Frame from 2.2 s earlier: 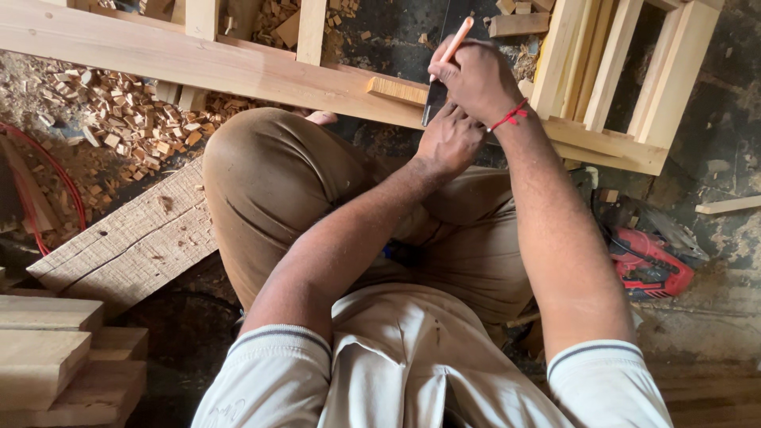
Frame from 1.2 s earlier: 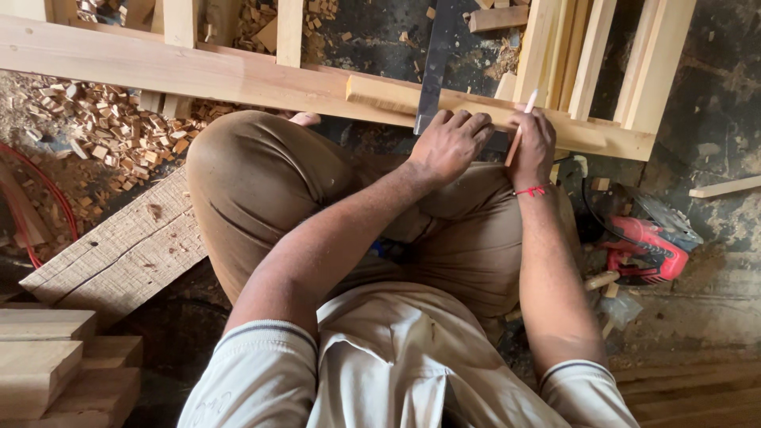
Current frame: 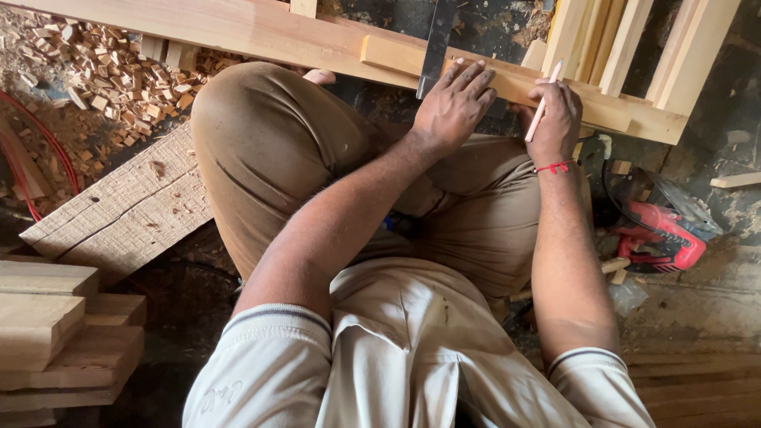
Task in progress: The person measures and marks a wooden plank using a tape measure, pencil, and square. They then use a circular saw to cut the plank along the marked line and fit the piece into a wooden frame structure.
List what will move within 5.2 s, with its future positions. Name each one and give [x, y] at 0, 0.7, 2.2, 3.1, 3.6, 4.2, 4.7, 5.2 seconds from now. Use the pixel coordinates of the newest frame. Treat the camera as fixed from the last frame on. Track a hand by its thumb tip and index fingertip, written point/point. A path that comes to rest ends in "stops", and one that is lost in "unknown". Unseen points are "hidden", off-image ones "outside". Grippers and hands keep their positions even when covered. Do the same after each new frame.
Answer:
narrow light wooden plank: [497, 83] [499, 86] [497, 88] [527, 99] outside outside [486, 1] outside
orange pencil: [543, 102] [543, 103] [557, 94] [587, 259] [518, 273] [565, 253] [636, 223] [643, 153]
metal try square: [434, 55] [435, 55] [510, 125] [593, 218] [551, 230] hidden hidden hidden
left hand: [479, 108]/[491, 88] [479, 108]/[490, 90] [511, 165]/[535, 147] [480, 102]/[492, 75] [524, 46]/outside [509, 35]/outside [532, 47]/[513, 40] [557, 81]/[540, 80]
right hand: [517, 106]/[535, 94] [511, 105]/[534, 96] [526, 69]/[519, 56] [570, 243]/[590, 239] [526, 262]/[535, 244] [516, 265]/[523, 258] [625, 202]/[641, 185] [580, 142]/[625, 123]

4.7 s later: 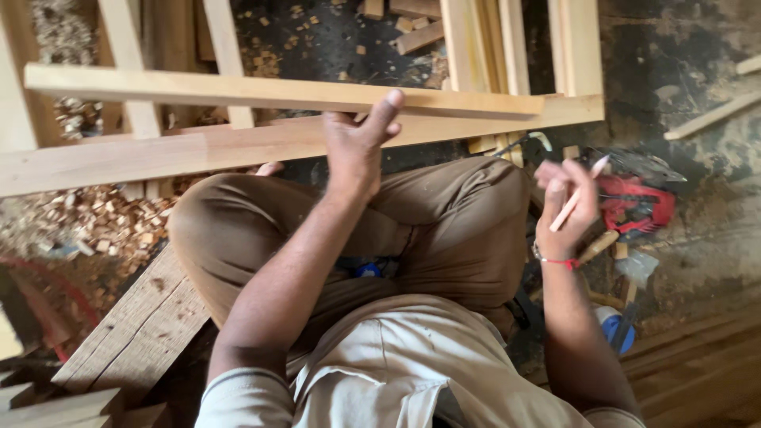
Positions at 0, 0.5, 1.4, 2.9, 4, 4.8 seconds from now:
narrow light wooden plank: [291, 95] [294, 87] [426, 132] [329, 108] [219, 93] [200, 93]
orange pencil: [575, 196] [534, 138] [583, 216] hidden hidden hidden
red circular saw: [636, 196] [636, 196] [636, 196] [646, 200] [474, 89] [467, 83]
left hand: [395, 95]/[383, 94] [427, 111]/[419, 114] [393, 164]/[369, 127] [349, 130]/[325, 94] [326, 95]/[284, 73] [324, 91]/[284, 61]
right hand: [556, 181]/[567, 162] [483, 147]/[507, 121] [559, 218]/[567, 211] [693, 165]/[673, 172] [499, 123]/[504, 106] [497, 121]/[503, 90]

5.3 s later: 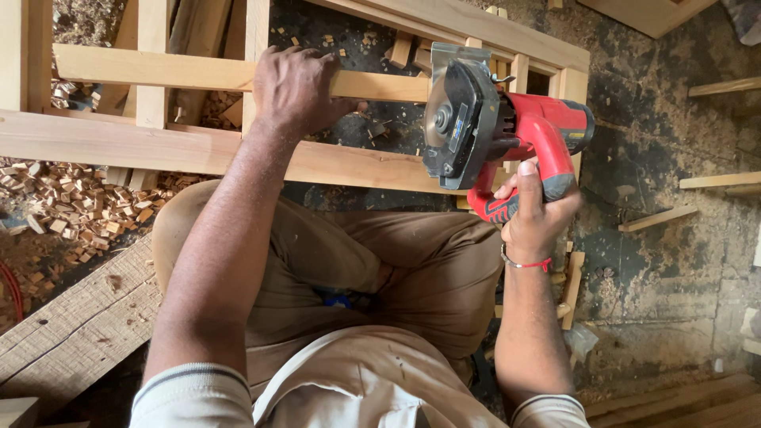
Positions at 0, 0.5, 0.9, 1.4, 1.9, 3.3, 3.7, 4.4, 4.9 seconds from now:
narrow light wooden plank: [268, 77] [273, 78] [272, 79] [266, 77] [283, 100] [262, 91] [262, 93] [263, 99] [324, 106]
red circular saw: [502, 126] [504, 124] [503, 116] [497, 109] [539, 103] [501, 123] [500, 117] [531, 113] [618, 227]
left hand: [362, 109]/[330, 73] [364, 111]/[332, 72] [364, 113]/[329, 81] [363, 122]/[329, 87] [346, 123]/[326, 86] [346, 113]/[323, 84] [346, 116]/[323, 88] [351, 120]/[327, 86] [366, 139]/[335, 92]
right hand: [528, 163]/[538, 139] [531, 158]/[541, 133] [529, 151]/[530, 144] [529, 139]/[531, 135] [597, 140]/[596, 125] [527, 161]/[540, 140] [527, 155]/[535, 140] [575, 147]/[586, 128] [652, 249]/[643, 241]

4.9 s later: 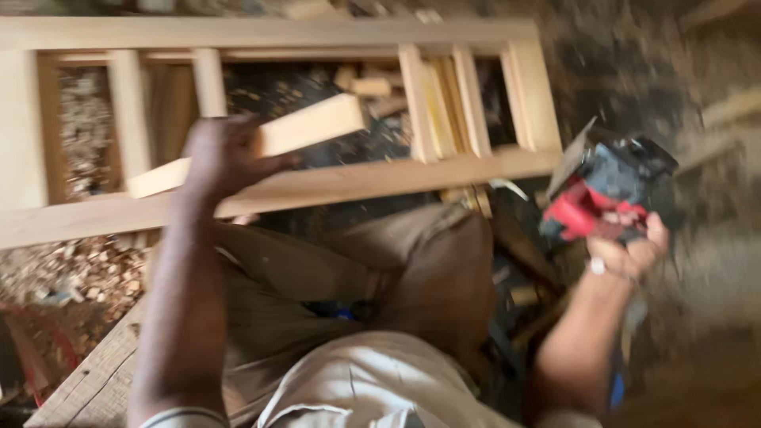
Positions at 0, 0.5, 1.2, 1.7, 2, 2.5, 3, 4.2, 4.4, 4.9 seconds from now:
narrow light wooden plank: [250, 145] [247, 135] [242, 115] [281, 177] [300, 207] [311, 232] [301, 243] [272, 219] [270, 203] [302, 205]
orange pencil: hidden hidden hidden hidden hidden hidden hidden [540, 295] [596, 256] [431, 253]
red circular saw: [606, 190] [607, 224] [601, 226] [605, 232] stops
left hand: [295, 164]/[260, 131] [164, 139]/[157, 126] [169, 104]/[106, 98] unknown
right hand: [658, 206]/[644, 199] [639, 266]/[628, 265] [621, 255]/[612, 239] [568, 258]/[560, 257] [493, 278]/[504, 285] [503, 283]/[510, 285] [504, 285]/[512, 291] [547, 270]/[544, 263] [576, 248]/[567, 240] [413, 252]/[413, 232]

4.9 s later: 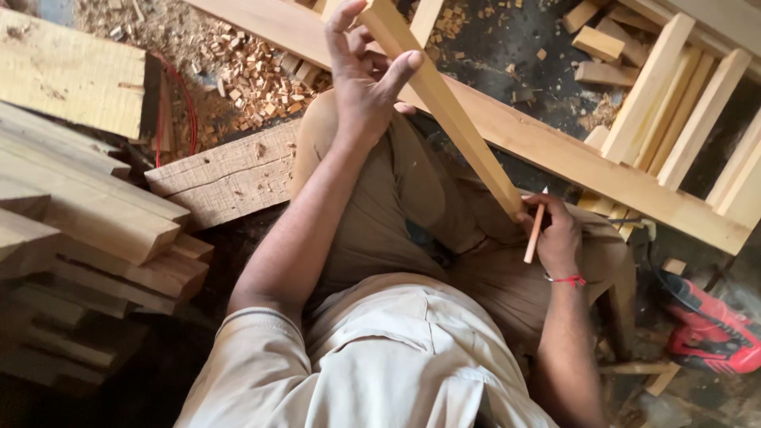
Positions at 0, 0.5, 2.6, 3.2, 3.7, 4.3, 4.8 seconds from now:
narrow light wooden plank: [449, 113] [457, 126] hidden [507, 21] [510, 25] [522, 25] [525, 12]
orange pencil: [536, 227] [576, 257] [623, 122] [633, 113] [644, 115] [646, 118] [648, 105]
left hand: [407, 56]/[360, 14] [314, 31]/[345, 15] outside outside outside outside outside
right hand: [517, 216]/[531, 198] [554, 224]/[596, 239] [646, 102]/[643, 107] [651, 91]/[659, 86] [651, 101]/[662, 91] [655, 103]/[657, 96] [656, 78]/[666, 80]

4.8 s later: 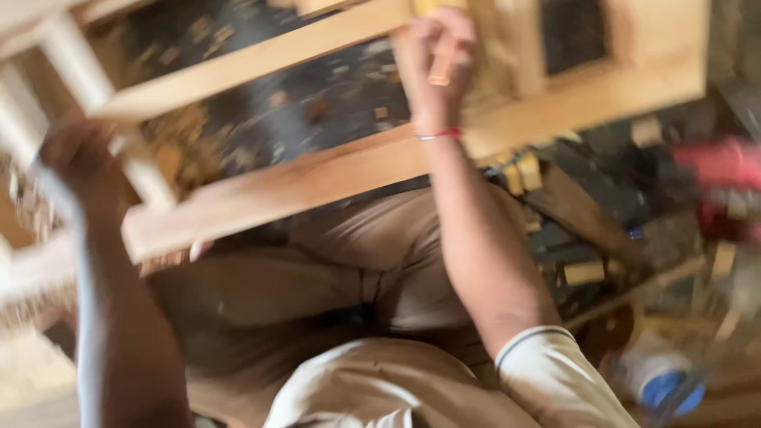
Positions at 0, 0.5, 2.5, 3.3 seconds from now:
narrow light wooden plank: [250, 63] [248, 63] hidden [229, 183]
orange pencil: [444, 57] [476, 32] [494, 168] [428, 266]
left hand: [90, 118]/[83, 119] [166, 151]/[105, 117] [380, 297]/[378, 290] [385, 316]/[369, 300]
right hand: [425, 26]/[440, 14] [442, 18]/[455, 4] [465, 135]/[468, 132] [388, 241]/[392, 240]

